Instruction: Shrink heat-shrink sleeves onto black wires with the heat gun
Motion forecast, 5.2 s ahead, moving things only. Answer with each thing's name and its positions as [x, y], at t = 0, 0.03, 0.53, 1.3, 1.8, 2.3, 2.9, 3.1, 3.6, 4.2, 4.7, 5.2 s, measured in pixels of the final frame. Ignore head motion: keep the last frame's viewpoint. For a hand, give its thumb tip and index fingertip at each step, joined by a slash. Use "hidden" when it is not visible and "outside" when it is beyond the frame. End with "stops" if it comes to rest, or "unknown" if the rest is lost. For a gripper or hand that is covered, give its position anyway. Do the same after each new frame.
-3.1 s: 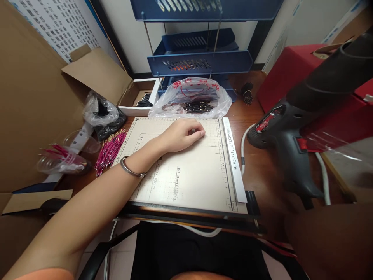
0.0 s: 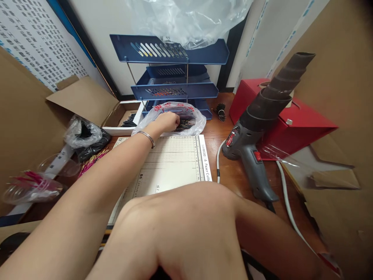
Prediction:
bunch of black wires: hidden hidden hidden hidden [182, 135] [182, 155] [181, 155] [186, 156] [187, 156] [184, 155] [183, 155] [194, 159]
left hand: [176, 125]/[179, 125] [176, 124]/[179, 124] [178, 124]/[180, 123] [178, 122]/[179, 121] [181, 133]/[181, 135] [183, 158]/[183, 154] [182, 159]/[185, 155] [184, 165]/[189, 157] [187, 166]/[191, 152] [193, 176]/[197, 153] [177, 159]/[180, 160] [194, 161]/[196, 161]

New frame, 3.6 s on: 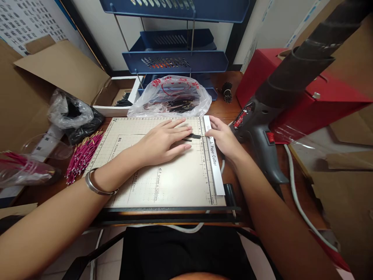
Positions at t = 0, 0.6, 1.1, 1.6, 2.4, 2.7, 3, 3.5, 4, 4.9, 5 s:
bunch of black wires: [190, 137] [187, 137] [185, 137] [198, 141] [198, 140] [202, 142] [197, 140] [200, 139] [199, 139] [197, 140] [196, 138]
left hand: [191, 148]/[194, 133] [197, 158]/[201, 135] [180, 140]/[182, 142] [198, 142]/[199, 143] [198, 154]/[201, 134] [204, 159]/[208, 136] [200, 152]/[203, 137] [198, 158]/[201, 144] [197, 155]/[200, 140] [192, 149]/[196, 145] [192, 150]/[196, 146]
right hand: [204, 134]/[200, 118] [199, 136]/[199, 120] [201, 135]/[199, 120] [202, 134]/[199, 121] [200, 137]/[198, 119] [204, 141]/[197, 121] [202, 143]/[197, 120] [205, 136]/[197, 121] [202, 131]/[198, 121] [201, 134]/[198, 121] [199, 138]/[198, 121]

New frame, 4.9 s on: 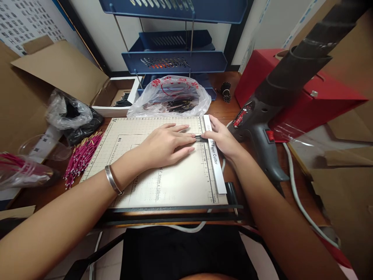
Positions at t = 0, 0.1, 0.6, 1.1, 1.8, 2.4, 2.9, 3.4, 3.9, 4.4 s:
left hand: [193, 148]/[196, 144] [192, 148]/[196, 144] [192, 150]/[197, 144] [192, 149]/[198, 146] [197, 139]/[197, 135] [193, 137]/[194, 136] [187, 138]/[190, 137] [185, 136]/[188, 138] [186, 137]/[187, 138] [182, 137]/[185, 137]
right hand: [201, 133]/[198, 119] [199, 136]/[198, 120] [204, 142]/[197, 119] [197, 135]/[198, 115] [202, 131]/[203, 132] [203, 132]/[203, 135] [203, 132]/[203, 134] [202, 133]/[204, 135] [202, 129]/[204, 135] [202, 133]/[203, 135]

